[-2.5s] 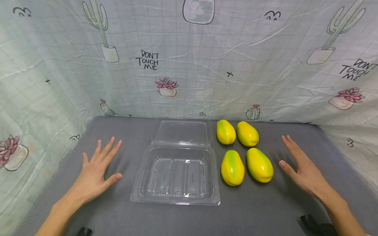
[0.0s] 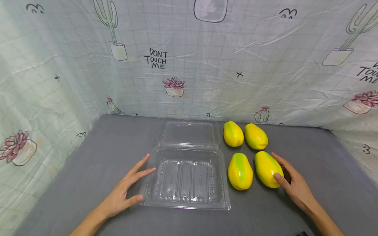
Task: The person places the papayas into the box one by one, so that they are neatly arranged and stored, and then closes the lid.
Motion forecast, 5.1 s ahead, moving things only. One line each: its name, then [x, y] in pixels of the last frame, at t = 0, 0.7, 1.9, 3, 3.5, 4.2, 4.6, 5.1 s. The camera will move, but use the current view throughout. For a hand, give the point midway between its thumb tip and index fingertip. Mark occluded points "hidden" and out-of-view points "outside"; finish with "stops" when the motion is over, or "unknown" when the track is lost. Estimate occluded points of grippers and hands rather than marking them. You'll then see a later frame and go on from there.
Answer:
yellow-green papaya: [269, 170] [268, 170] [271, 161] [228, 140] [214, 134] [198, 138] [186, 146] [175, 151]
right hand: [272, 164] [269, 163] [272, 158] [231, 141] [216, 135] [200, 139] [188, 148] [175, 153]

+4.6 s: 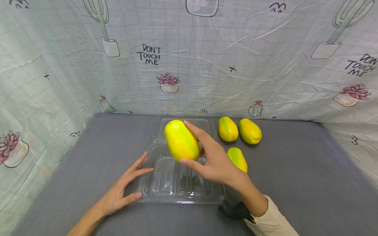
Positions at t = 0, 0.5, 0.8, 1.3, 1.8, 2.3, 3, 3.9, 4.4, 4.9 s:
yellow-green papaya: [181, 142] [171, 146] [169, 148] [166, 152] [165, 158] [164, 159] [165, 156] stops
right hand: [183, 143] [170, 149] [168, 150] [165, 156] [163, 161] [163, 162] [165, 159] [167, 157] [168, 156] [170, 154]

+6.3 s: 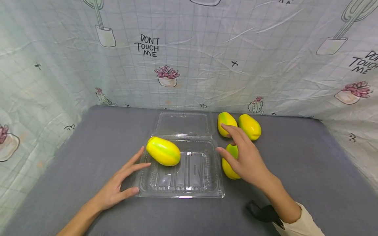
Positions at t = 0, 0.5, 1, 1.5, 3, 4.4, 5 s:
yellow-green papaya: [232, 163] [232, 163] [232, 163] [231, 162] [234, 157] [227, 138] [219, 136]
right hand: [219, 140] [229, 145] [232, 149] [228, 153] [233, 148] [226, 132] [217, 134]

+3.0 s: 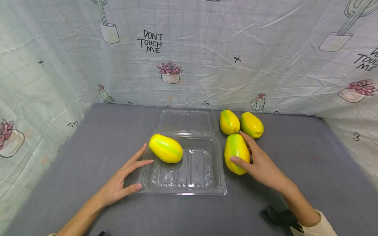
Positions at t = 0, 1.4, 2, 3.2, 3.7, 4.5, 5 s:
yellow-green papaya: [237, 154] [230, 134] [222, 133] [207, 142] [203, 146] [199, 148] [199, 148]
right hand: [235, 145] [229, 129] [220, 130] [202, 143] [198, 146] [194, 149] [193, 150]

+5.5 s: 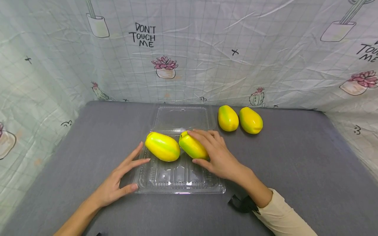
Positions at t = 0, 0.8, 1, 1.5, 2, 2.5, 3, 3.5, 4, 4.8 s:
right hand: [190, 148] [189, 148] [189, 148] [189, 149] [189, 149] [188, 149] [189, 148] [197, 138] [212, 126] [234, 114]

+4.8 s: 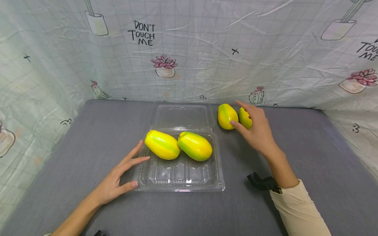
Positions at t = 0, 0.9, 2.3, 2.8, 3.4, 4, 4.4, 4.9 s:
yellow-green papaya: [247, 119] [247, 119] [251, 118] [252, 118] [253, 118] [254, 113] [249, 109] [244, 106]
right hand: [234, 113] [248, 111] [254, 116] [254, 117] [255, 117] [257, 113] [252, 110] [248, 108]

